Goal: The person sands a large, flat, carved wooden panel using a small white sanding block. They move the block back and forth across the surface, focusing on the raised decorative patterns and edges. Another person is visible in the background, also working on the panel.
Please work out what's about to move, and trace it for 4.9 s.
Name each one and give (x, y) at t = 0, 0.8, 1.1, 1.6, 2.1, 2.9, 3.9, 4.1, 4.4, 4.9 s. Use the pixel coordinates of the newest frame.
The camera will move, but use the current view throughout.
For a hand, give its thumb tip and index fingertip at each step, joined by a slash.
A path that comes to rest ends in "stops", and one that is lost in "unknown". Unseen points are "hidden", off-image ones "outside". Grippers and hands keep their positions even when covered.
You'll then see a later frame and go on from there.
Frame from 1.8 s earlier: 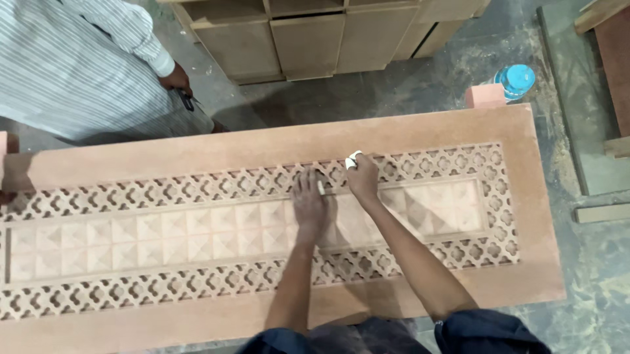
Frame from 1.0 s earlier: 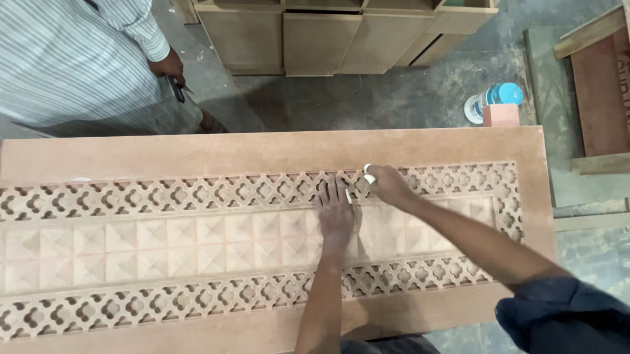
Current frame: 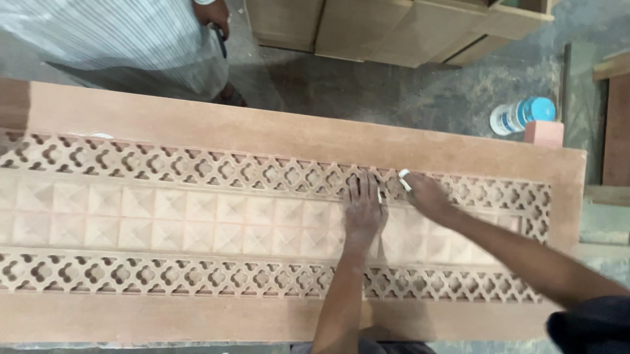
small folded dark sandpaper piece: (403, 178) (407, 173) (403, 179) (395, 173) (390, 177) (397, 171) (440, 225) (431, 234) (426, 237) (431, 233)
left hand: (383, 201)/(372, 176) (384, 202)/(371, 175) (384, 203)/(372, 177) (384, 201)/(369, 172) (387, 208)/(374, 174) (385, 203)/(375, 173) (378, 207)/(368, 183) (378, 207)/(375, 186) (378, 207)/(381, 185) (373, 199)/(368, 180)
right hand: (411, 190)/(405, 177) (407, 180)/(405, 178) (416, 191)/(406, 179) (400, 180)/(393, 178) (413, 185)/(397, 179) (392, 184)/(389, 182) (438, 231)/(432, 224) (429, 238)/(427, 230) (425, 240)/(425, 233) (428, 236)/(429, 229)

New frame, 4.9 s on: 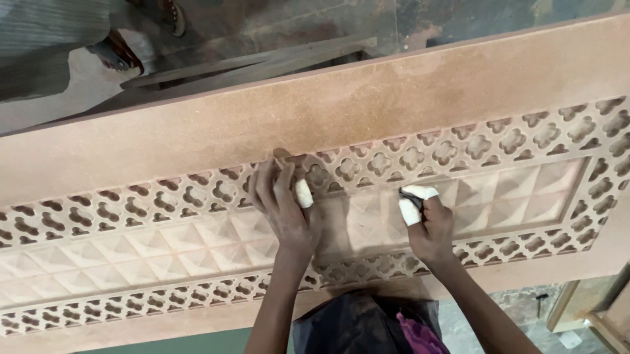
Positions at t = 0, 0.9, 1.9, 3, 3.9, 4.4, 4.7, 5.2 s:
small folded dark sandpaper piece: (409, 198) (402, 183) (367, 134) (355, 139) (364, 135) (388, 124) (384, 111) (381, 108)
left hand: (305, 191)/(289, 166) (298, 188)/(275, 167) (302, 182)/(264, 163) (317, 181)/(271, 152) (306, 176)/(273, 155) (302, 181)/(273, 161) (302, 186)/(273, 165) (290, 185)/(268, 163)
right hand: (406, 203)/(408, 190) (406, 201)/(401, 181) (379, 151)/(369, 144) (349, 144)/(356, 147) (366, 141)/(367, 133) (408, 128)/(385, 121) (393, 120)/(381, 113) (389, 123)/(383, 121)

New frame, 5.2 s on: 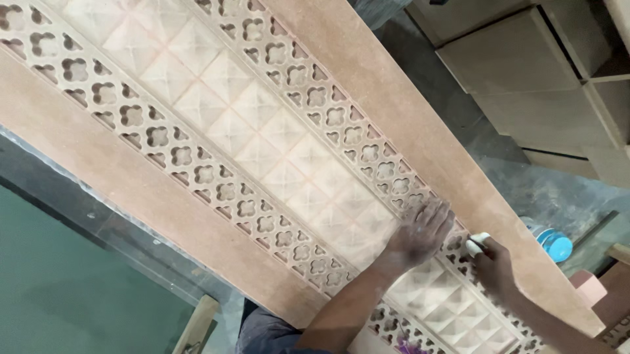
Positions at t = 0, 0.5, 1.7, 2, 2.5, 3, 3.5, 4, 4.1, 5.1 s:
small folded dark sandpaper piece: (474, 242) (480, 251) (471, 215) (458, 218) (451, 235) (460, 237) (450, 229) (441, 230) (441, 233) (451, 257)
left hand: (441, 231)/(448, 211) (447, 239)/(457, 216) (441, 238)/(460, 212) (420, 228)/(438, 208) (426, 247)/(439, 221) (429, 247)/(443, 219) (428, 248)/(442, 222) (431, 249)/(445, 225) (430, 251)/(445, 226) (418, 246)/(431, 226)
right hand: (471, 251)/(465, 248) (483, 249)/(487, 262) (466, 222)/(472, 209) (457, 221)/(455, 224) (449, 241)/(445, 235) (463, 248)/(459, 243) (451, 239)/(448, 230) (455, 248)/(447, 238) (455, 249)/(449, 242) (466, 257)/(451, 253)

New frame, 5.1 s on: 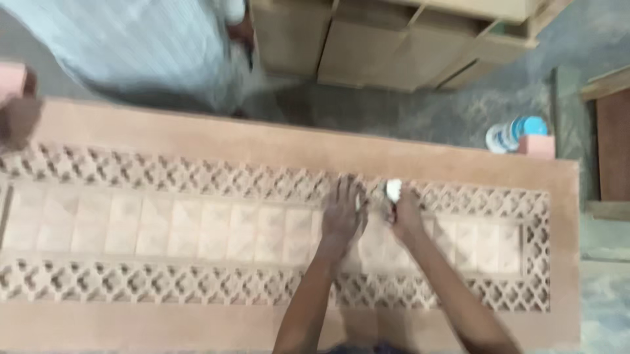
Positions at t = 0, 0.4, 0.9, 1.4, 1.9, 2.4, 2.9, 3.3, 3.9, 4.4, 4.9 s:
small folded dark sandpaper piece: (390, 190) (377, 191) (345, 185) (352, 201) (362, 211) (370, 234) (361, 246) (391, 242) (361, 264) (340, 260) (329, 253)
left hand: (357, 202)/(353, 180) (369, 196)/(368, 178) (338, 201)/(337, 192) (345, 204)/(340, 200) (352, 220)/(356, 208) (371, 250)/(364, 234) (356, 265)/(351, 248) (379, 292)/(389, 276) (339, 268)/(349, 244) (330, 273)/(342, 256) (325, 263)/(333, 253)
right hand: (400, 180)/(387, 187) (392, 186)/(371, 182) (374, 202)/(367, 188) (369, 205)/(368, 189) (370, 215)/(374, 194) (382, 235)/(387, 218) (377, 249)/(385, 228) (391, 244)/(390, 225) (366, 275)/(363, 257) (343, 280)/(340, 268) (339, 263)/(334, 255)

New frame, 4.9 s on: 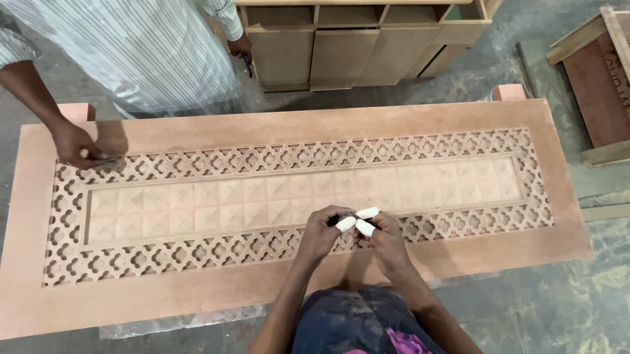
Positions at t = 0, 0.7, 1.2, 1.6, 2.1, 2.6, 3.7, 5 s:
small folded dark sandpaper piece: (352, 216) (350, 215) (354, 206) (373, 152) (377, 157) (377, 154) (380, 150) (351, 151)
left hand: (350, 222)/(355, 214) (343, 222)/(351, 213) (346, 211)/(354, 203) (343, 178)/(328, 157) (345, 171)/(328, 154) (346, 169)/(328, 152) (350, 166)/(330, 151) (344, 166)/(327, 149)
right hand: (363, 225)/(357, 219) (353, 224)/(349, 218) (359, 214)/(353, 207) (382, 154)/(376, 151) (377, 155)/(374, 156) (376, 156)/(374, 155) (376, 160)/(373, 157) (355, 154)/(354, 151)

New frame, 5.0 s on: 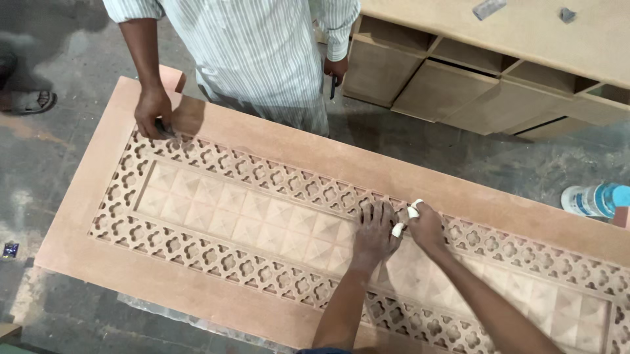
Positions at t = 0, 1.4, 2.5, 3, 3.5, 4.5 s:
small folded dark sandpaper piece: (411, 206) (402, 202) (397, 199) (394, 196) (395, 197) (401, 195)
left hand: (399, 226)/(387, 202) (392, 225)/(379, 198) (387, 221)/(373, 196) (391, 221)/(378, 192) (394, 222)/(381, 192) (367, 214)/(361, 192)
right hand: (414, 212)/(413, 208) (406, 210)/(406, 204) (398, 198)/(397, 201) (401, 209)/(399, 199) (402, 206)/(401, 198) (402, 202)/(405, 199)

